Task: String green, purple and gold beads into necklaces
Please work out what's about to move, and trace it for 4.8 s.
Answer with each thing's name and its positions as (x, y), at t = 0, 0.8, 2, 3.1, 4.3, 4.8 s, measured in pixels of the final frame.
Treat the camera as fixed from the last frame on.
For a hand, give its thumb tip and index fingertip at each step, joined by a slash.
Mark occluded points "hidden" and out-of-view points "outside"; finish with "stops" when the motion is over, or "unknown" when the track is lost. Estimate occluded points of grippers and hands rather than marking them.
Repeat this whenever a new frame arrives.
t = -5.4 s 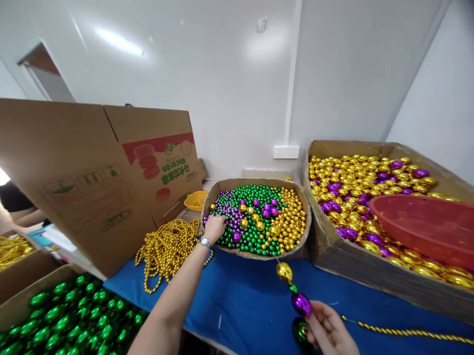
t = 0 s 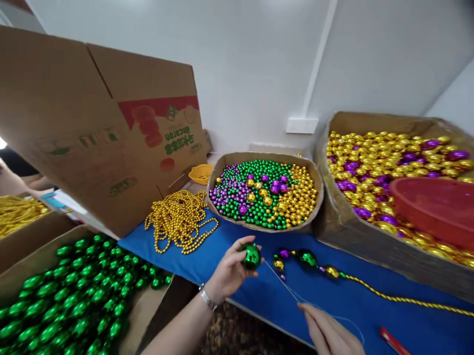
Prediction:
long beading needle: (282, 282) (290, 286) (287, 293) (290, 294) (293, 298) (276, 270)
large green bead: (251, 257) (251, 262) (270, 271) (276, 273) (278, 276) (293, 290)
left hand: (246, 253)/(251, 238) (253, 269)/(258, 247) (276, 278)/(272, 255) (285, 290)/(279, 255) (288, 298)/(279, 261) (288, 283)/(287, 252)
right hand: (312, 321)/(297, 303) (327, 322)/(312, 304) (303, 312)/(291, 302) (303, 312)/(291, 301) (305, 318)/(295, 306) (308, 314)/(296, 301)

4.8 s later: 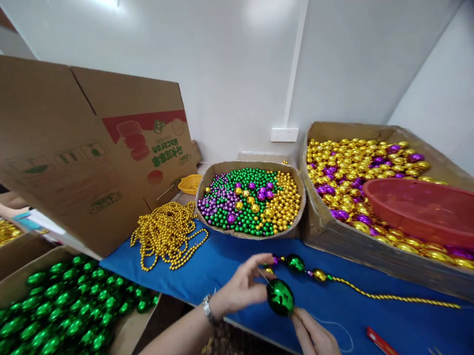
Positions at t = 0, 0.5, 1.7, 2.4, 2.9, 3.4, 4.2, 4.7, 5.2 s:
long beading needle: (264, 278) (276, 266) (293, 299) (285, 264) (275, 264) (270, 267) (274, 280) (274, 282) (278, 288)
large green bead: (280, 297) (291, 287) (281, 285) (289, 293) (299, 285) stops
small gold bead: hidden hidden (267, 260) (297, 283) (320, 301) stops
medium purple bead: (231, 219) (231, 219) (231, 219) (231, 219) (237, 218) (251, 243) (257, 257) (260, 262) (269, 274)
left hand: (273, 290)/(272, 258) (263, 225)/(266, 223) (269, 262)/(264, 251) (279, 250)/(280, 251) (243, 219)/(242, 213) (251, 242)/(252, 233) (265, 265)/(260, 249) (269, 274)/(264, 254) (275, 287)/(273, 262)
right hand: (296, 321)/(285, 309) (307, 314)/(297, 301) (299, 310)/(293, 299) (293, 279)/(282, 272) (292, 294)/(281, 286) (294, 302)/(281, 283) (289, 302)/(278, 290) (289, 307)/(279, 294) (291, 309)/(280, 296)

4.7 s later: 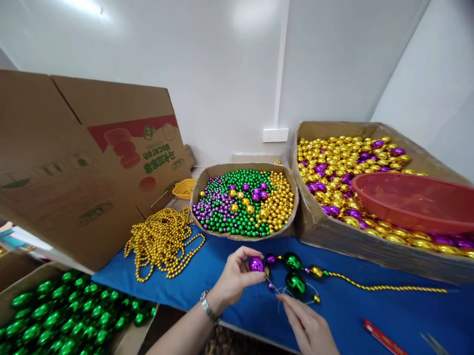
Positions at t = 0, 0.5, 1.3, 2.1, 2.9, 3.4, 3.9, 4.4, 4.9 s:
long beading needle: (272, 284) (276, 290) (268, 263) (265, 270) (268, 255) (261, 264) (268, 272) stops
medium purple bead: (256, 265) (266, 276) (283, 284) (279, 287) (285, 281) (280, 288) stops
small green bead: hidden hidden hidden (252, 249) (276, 267) (270, 275) (271, 276) stops
medium gold bead: (250, 209) (250, 209) (250, 209) (250, 209) (253, 217) (252, 251) (257, 260) stops
left hand: (266, 277)/(260, 256) (272, 290)/(269, 263) (242, 226)/(246, 221) (250, 245)/(253, 243) (257, 220)/(256, 213) (249, 245)/(250, 240) (263, 267)/(260, 250) (263, 268)/(257, 254) (264, 271)/(259, 255)
right hand: (288, 309)/(277, 296) (289, 310)/(278, 298) (294, 304)/(285, 292) (291, 309)/(281, 296) (297, 304)/(286, 291) (296, 312)/(283, 296) (292, 305)/(284, 290) (294, 306)/(286, 297) (294, 307)/(287, 298)

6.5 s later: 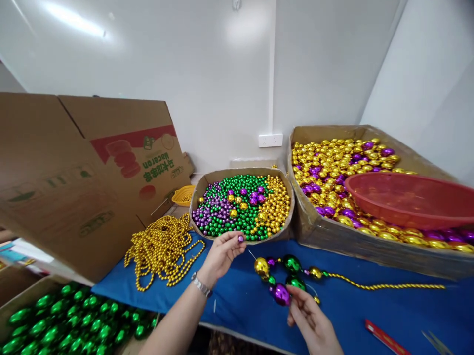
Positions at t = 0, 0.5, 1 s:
small purple bead: (241, 238) (246, 249) (250, 255)
left hand: (239, 235)/(242, 233) (244, 246)/(246, 245) (249, 254)/(249, 249)

